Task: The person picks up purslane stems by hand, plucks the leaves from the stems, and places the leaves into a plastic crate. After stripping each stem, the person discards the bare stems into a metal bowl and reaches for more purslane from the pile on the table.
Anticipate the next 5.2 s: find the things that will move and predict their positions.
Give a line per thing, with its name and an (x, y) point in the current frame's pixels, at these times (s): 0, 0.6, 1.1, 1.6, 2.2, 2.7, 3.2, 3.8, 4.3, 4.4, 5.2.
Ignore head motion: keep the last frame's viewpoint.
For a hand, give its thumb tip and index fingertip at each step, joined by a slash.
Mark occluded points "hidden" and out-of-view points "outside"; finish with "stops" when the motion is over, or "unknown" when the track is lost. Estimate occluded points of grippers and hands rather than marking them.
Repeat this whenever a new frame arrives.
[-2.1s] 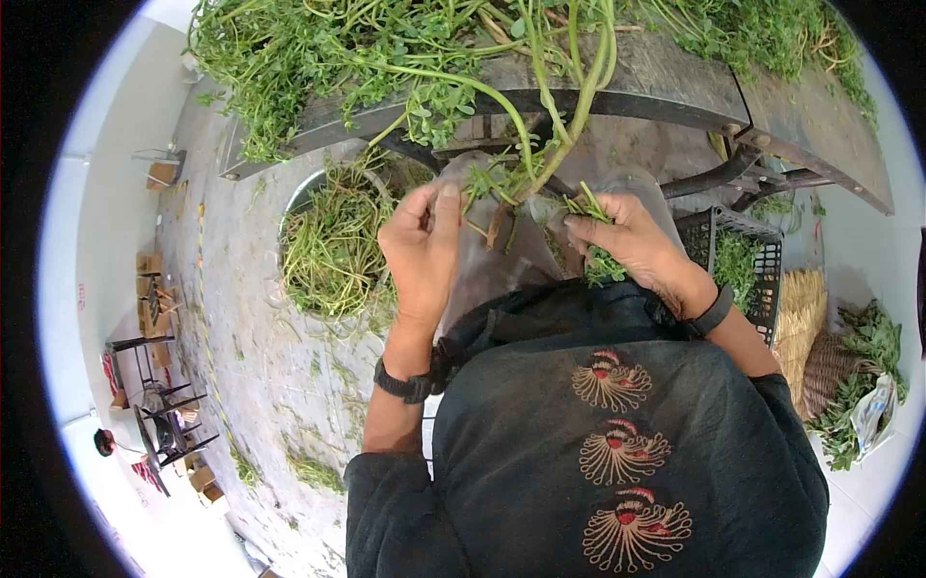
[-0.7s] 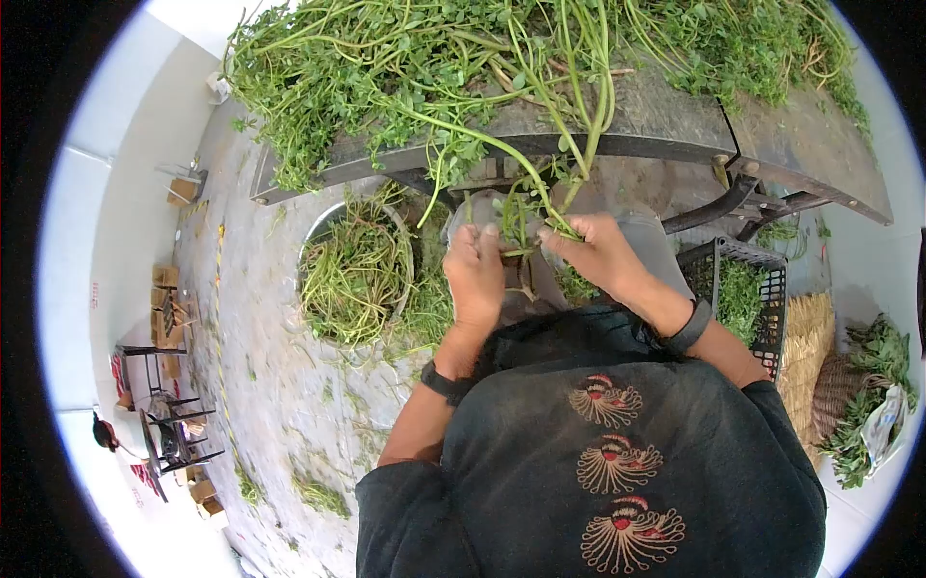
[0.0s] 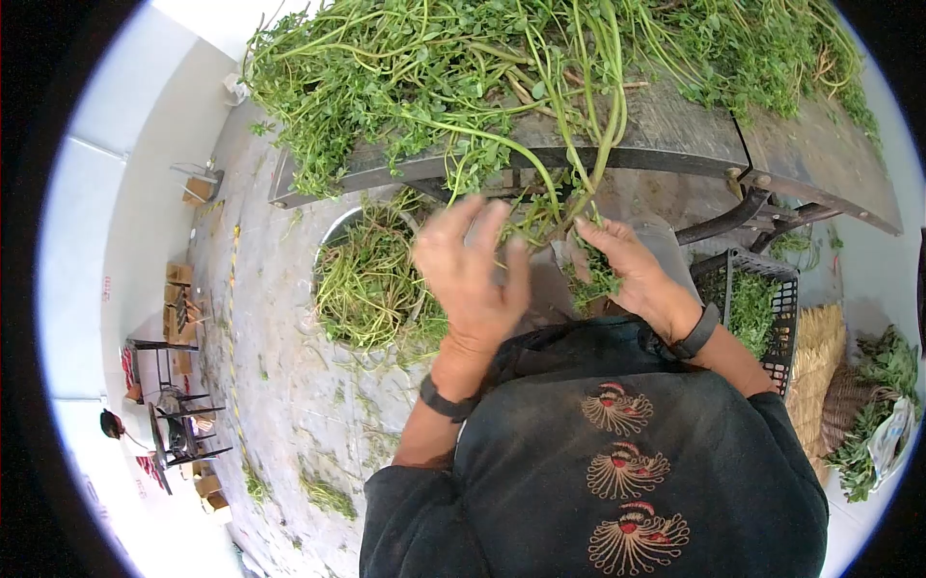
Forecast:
long branching purslane stem: (576, 205) (576, 206) (579, 208) (574, 213) (576, 206) (575, 203) (577, 197) (603, 180) (610, 156) (609, 156) (600, 189)
handful of purslane leaves: (593, 272) (590, 282) (632, 261) (581, 285) (643, 334) (643, 303) (649, 300) (671, 270) (674, 201) (659, 200) (649, 257)
left hand: (513, 237)/(498, 205) (511, 270)/(523, 273) (527, 281)/(540, 281) (549, 292)/(550, 302) (390, 288)/(386, 283) (415, 123)/(434, 130) (429, 109)/(428, 120) (557, 144)/(561, 137) (590, 166)/(593, 155) (589, 171)/(593, 160) (465, 122)/(491, 120)
right hand: (579, 224)/(564, 238) (563, 251)/(553, 258) (623, 210)/(596, 204) (552, 283)/(555, 267) (608, 318)/(619, 330) (626, 270)/(625, 293) (634, 266)/(630, 288) (661, 234)/(655, 248) (648, 186)/(649, 163) (638, 183)/(641, 158) (626, 223)/(612, 222)

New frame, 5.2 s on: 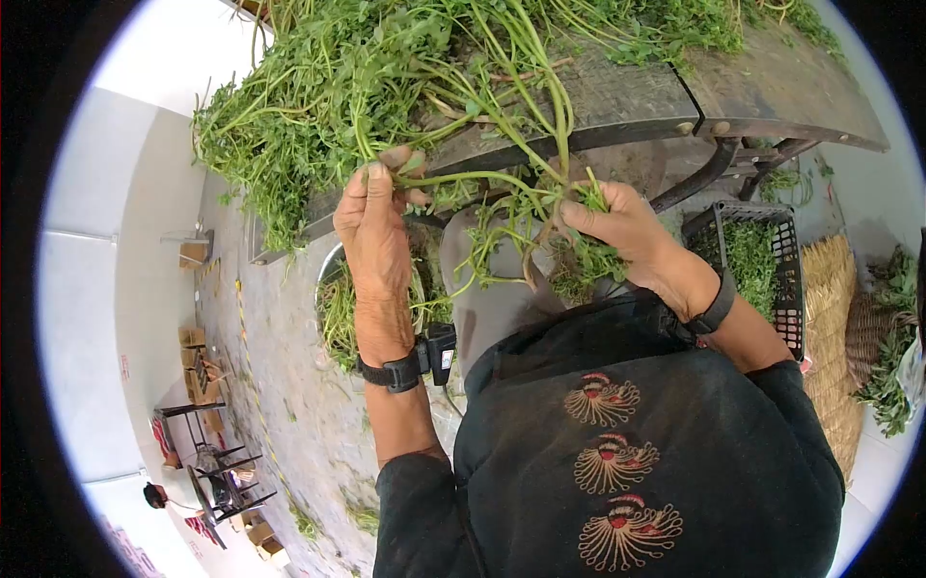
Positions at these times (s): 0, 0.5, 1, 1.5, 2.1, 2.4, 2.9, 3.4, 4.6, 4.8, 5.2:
long branching purslane stem: (528, 188) (519, 179) (527, 182) (544, 194) (571, 217) (563, 212) (566, 227) (566, 209) (574, 206) (572, 195) (571, 199)
handful of purslane leaves: (593, 246) (518, 236) (560, 259) (572, 249) (602, 252) (646, 256) (598, 312) (607, 281) (620, 314) (671, 271) (609, 281)
left hand: (375, 163)/(402, 151) (423, 164)/(445, 154) (515, 228)/(490, 177) (538, 183)/(543, 179) (583, 186)/(570, 189) (534, 173)/(519, 187) (549, 185)/(530, 186) (550, 232)/(559, 243) (534, 198)/(552, 212) (506, 205)/(525, 218) (512, 207)/(535, 222)
right hand: (558, 217)/(548, 219) (502, 191)/(481, 195) (533, 210)/(506, 210) (543, 218)/(536, 233) (576, 233)/(597, 224) (620, 240)/(622, 241) (573, 282)/(560, 293) (570, 271)/(561, 263) (605, 313)/(622, 295) (644, 272)/(647, 268) (593, 282)/(583, 261)

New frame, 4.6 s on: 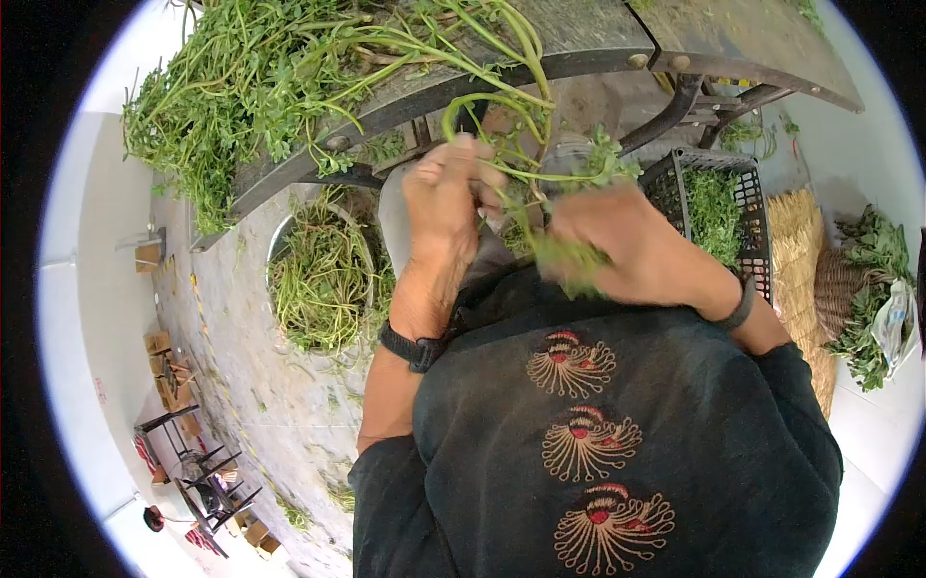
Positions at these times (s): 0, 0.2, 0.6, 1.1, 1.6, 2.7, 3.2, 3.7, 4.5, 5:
long branching purslane stem: (514, 144) (512, 134) (512, 139) (511, 141) (508, 142) (510, 139) (525, 132) (505, 129) (465, 137) (404, 197)
handful of purslane leaves: (572, 260) (629, 208) (559, 226) (556, 228) (546, 230) (560, 228) (543, 249) (721, 225) hidden hidden
left hand: (465, 137)/(487, 152) (436, 149)/(458, 161) (441, 149)/(468, 164) (463, 158)/(483, 177) (450, 155)/(475, 187) (494, 185)/(512, 172) (478, 169)/(489, 182) (457, 166)/(456, 152) (346, 159)/(360, 191) (255, 244)/(271, 277)
right hand: (552, 258)/(572, 236) (596, 208)/(600, 204) (539, 227)/(527, 204) (529, 228)/(519, 216) (513, 224)/(506, 220) (529, 201)/(520, 213) (528, 241)/(521, 232) (727, 219)/(743, 195) (498, 172)/(492, 155) (415, 221)/(424, 234)

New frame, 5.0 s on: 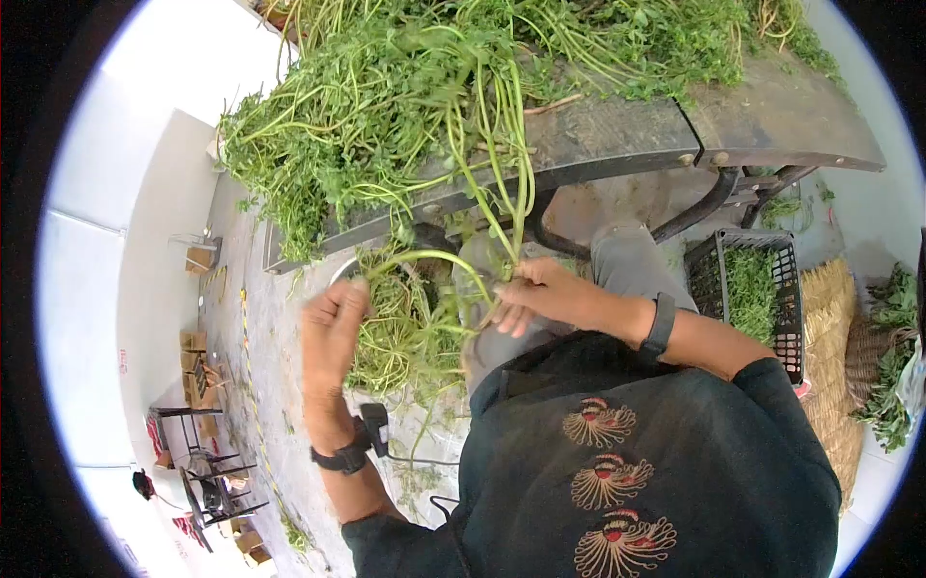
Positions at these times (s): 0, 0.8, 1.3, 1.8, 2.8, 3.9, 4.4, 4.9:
long branching purslane stem: (492, 267) (505, 274) (507, 251) (549, 220) (563, 226) (563, 236) (560, 242) (558, 231)
small bunch of purslane sprigs: hidden hidden hidden hidden hidden (681, 249) (684, 261) (674, 279)
left hand: (360, 283)/(368, 314) (466, 229)/(471, 222) (474, 209)/(490, 211) (563, 247)/(569, 242) (579, 247)/(575, 240) (588, 257)/(589, 245) (597, 264)/(599, 246) (574, 240)/(571, 250)
right hand: (497, 288)/(501, 300) (512, 314)/(519, 319) (527, 306)/(536, 302) (591, 195)/(580, 220) (601, 249)/(597, 265) (641, 195)/(672, 223) (638, 226)/(657, 246) (637, 218)/(624, 235)

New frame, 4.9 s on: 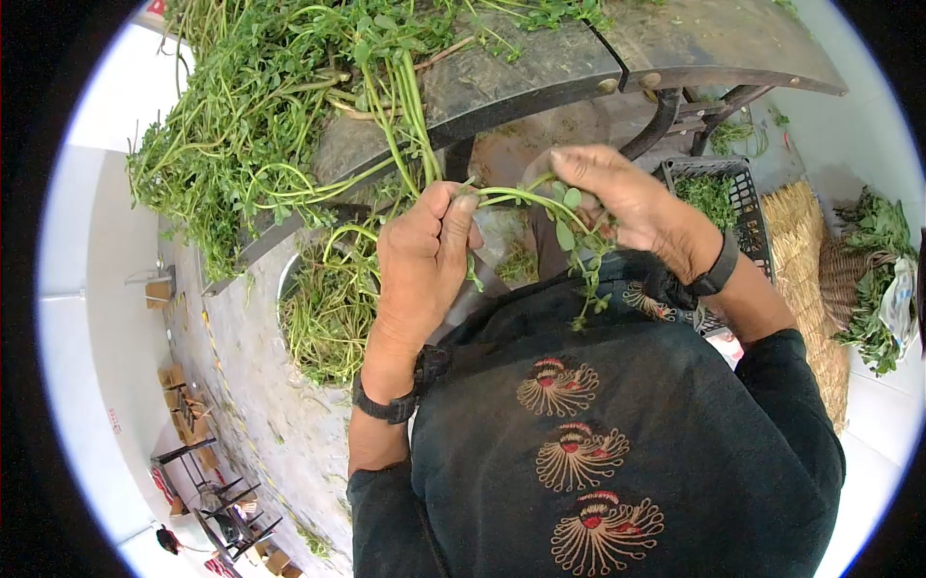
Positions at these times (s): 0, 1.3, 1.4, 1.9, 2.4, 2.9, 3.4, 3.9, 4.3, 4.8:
long branching purslane stem: (451, 192) (415, 252) (409, 245) (418, 234) (401, 208) (426, 151) (409, 131) (414, 119) (435, 132) (432, 138)
small bunch of purslane sprigs: (605, 224) (627, 329) (662, 321) (503, 249) (502, 211) (568, 159) (536, 129) (580, 131) (576, 121) (608, 222)
left hand: (472, 198)/(473, 210) (550, 353)/(541, 346) (506, 337)/(504, 335) (341, 231)/(382, 219) (340, 186)/(357, 182) (412, 144)/(411, 127) (381, 125)/(401, 145) (396, 108)/(421, 127) (462, 123)/(483, 133) (451, 137)/(455, 137)
right hand: (545, 159)/(535, 181) (602, 344)/(628, 336) (656, 329)/(654, 317) (451, 234)/(450, 235) (456, 193)/(462, 196) (541, 107)/(526, 104) (504, 62)/(495, 73) (559, 51)/(522, 66) (557, 49)/(521, 57) (570, 210)/(562, 194)

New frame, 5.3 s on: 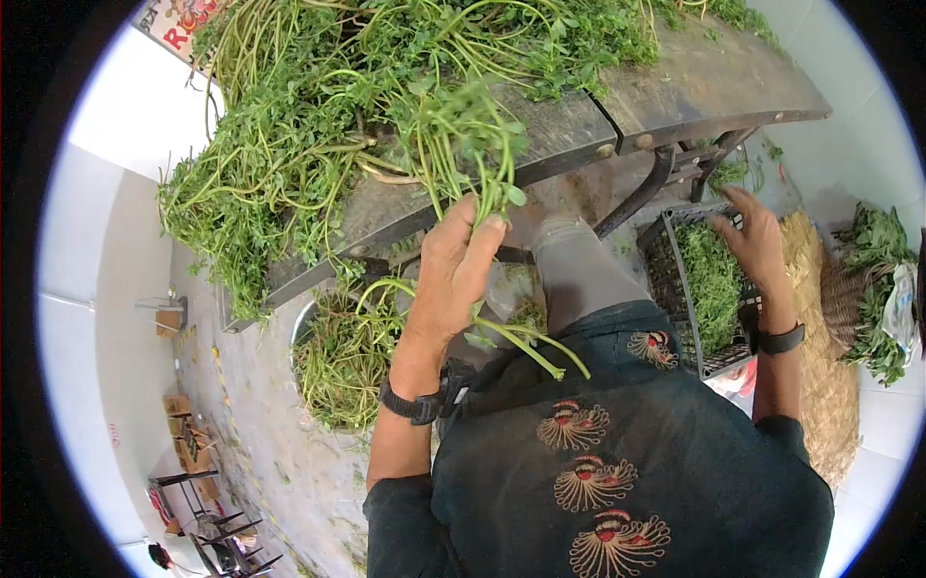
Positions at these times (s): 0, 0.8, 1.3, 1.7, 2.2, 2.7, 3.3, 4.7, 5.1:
long branching purslane stem: (463, 217) (464, 234) (466, 243) (467, 238) (472, 246) (479, 250) (473, 243) (446, 283) (446, 283)
few leafy purslane tips: hidden (553, 240) (541, 245) (573, 258) (553, 240) (546, 252) (552, 261) (674, 250) hidden
left hand: (498, 221)/(504, 214) (509, 247)/(508, 240) (515, 251)/(511, 243) (496, 234)/(498, 231) (521, 258)/(519, 249) (523, 247)/(525, 236) (506, 232)/(500, 231) (300, 351)/(273, 340) (465, 212)/(392, 169)
right hand: (713, 223)/(724, 187) (545, 231)/(534, 215) (542, 243)/(551, 234) (533, 234)/(544, 225) (545, 245)/(553, 237) (555, 260)/(569, 249) (523, 246)/(524, 251) (659, 251)/(657, 240) (628, 263)/(629, 252)

